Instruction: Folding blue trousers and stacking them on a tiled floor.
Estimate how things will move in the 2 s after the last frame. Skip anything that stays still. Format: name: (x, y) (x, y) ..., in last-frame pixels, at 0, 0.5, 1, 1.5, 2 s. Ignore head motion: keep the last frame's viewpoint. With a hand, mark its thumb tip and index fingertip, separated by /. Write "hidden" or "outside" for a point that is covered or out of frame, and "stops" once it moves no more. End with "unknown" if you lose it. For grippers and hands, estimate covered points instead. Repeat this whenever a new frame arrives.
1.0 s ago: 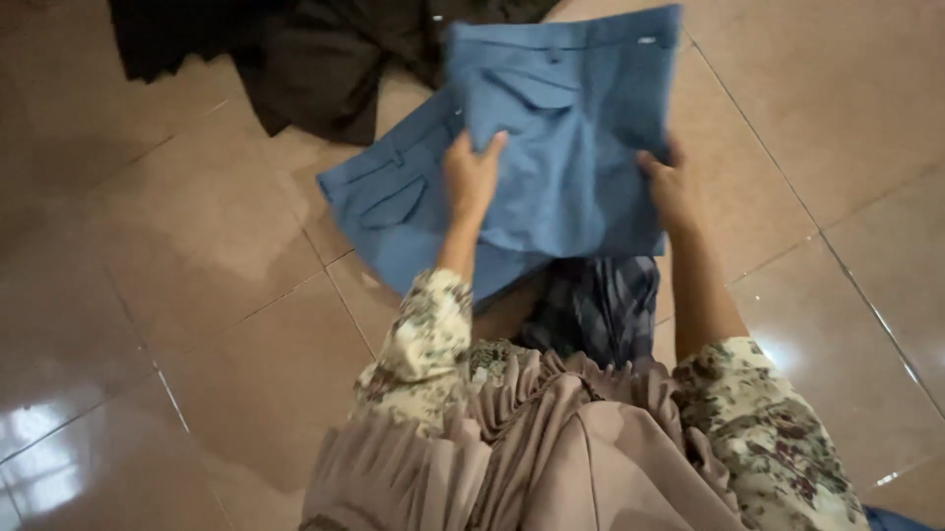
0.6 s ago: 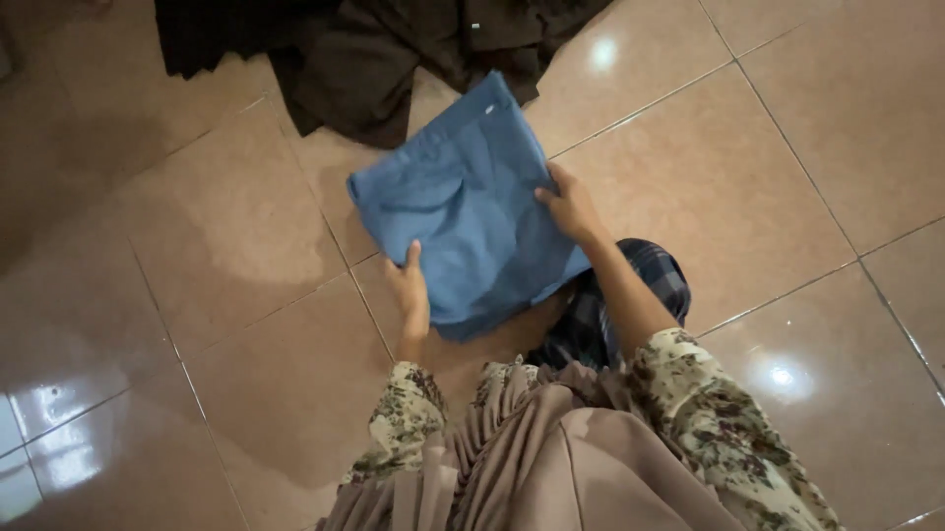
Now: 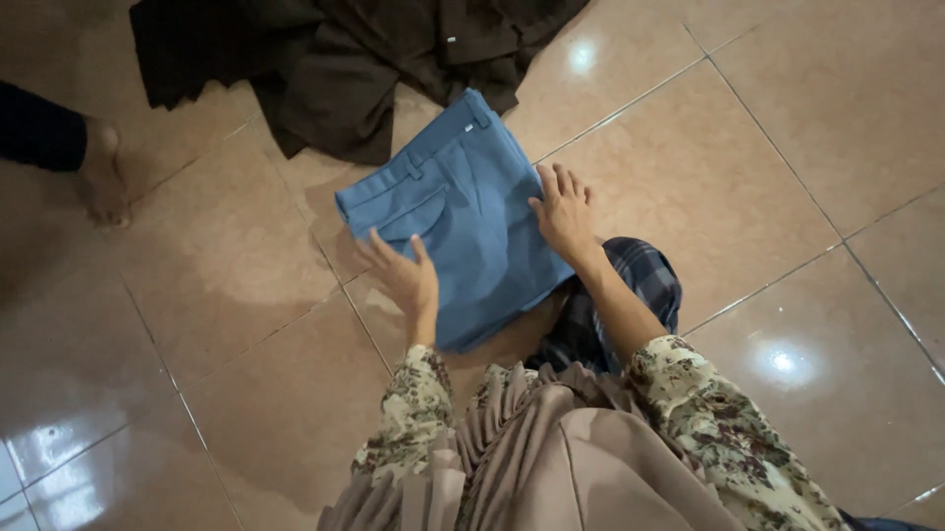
left hand: (418, 237)/(373, 230) (564, 171)/(535, 134) (647, 201)/(639, 156) (736, 284)/(745, 242) (842, 451)/(882, 422)
right hand: (531, 202)/(539, 167) (613, 174)/(638, 142) (692, 214)/(726, 192) (782, 316)/(819, 308) (875, 480)/(930, 496)

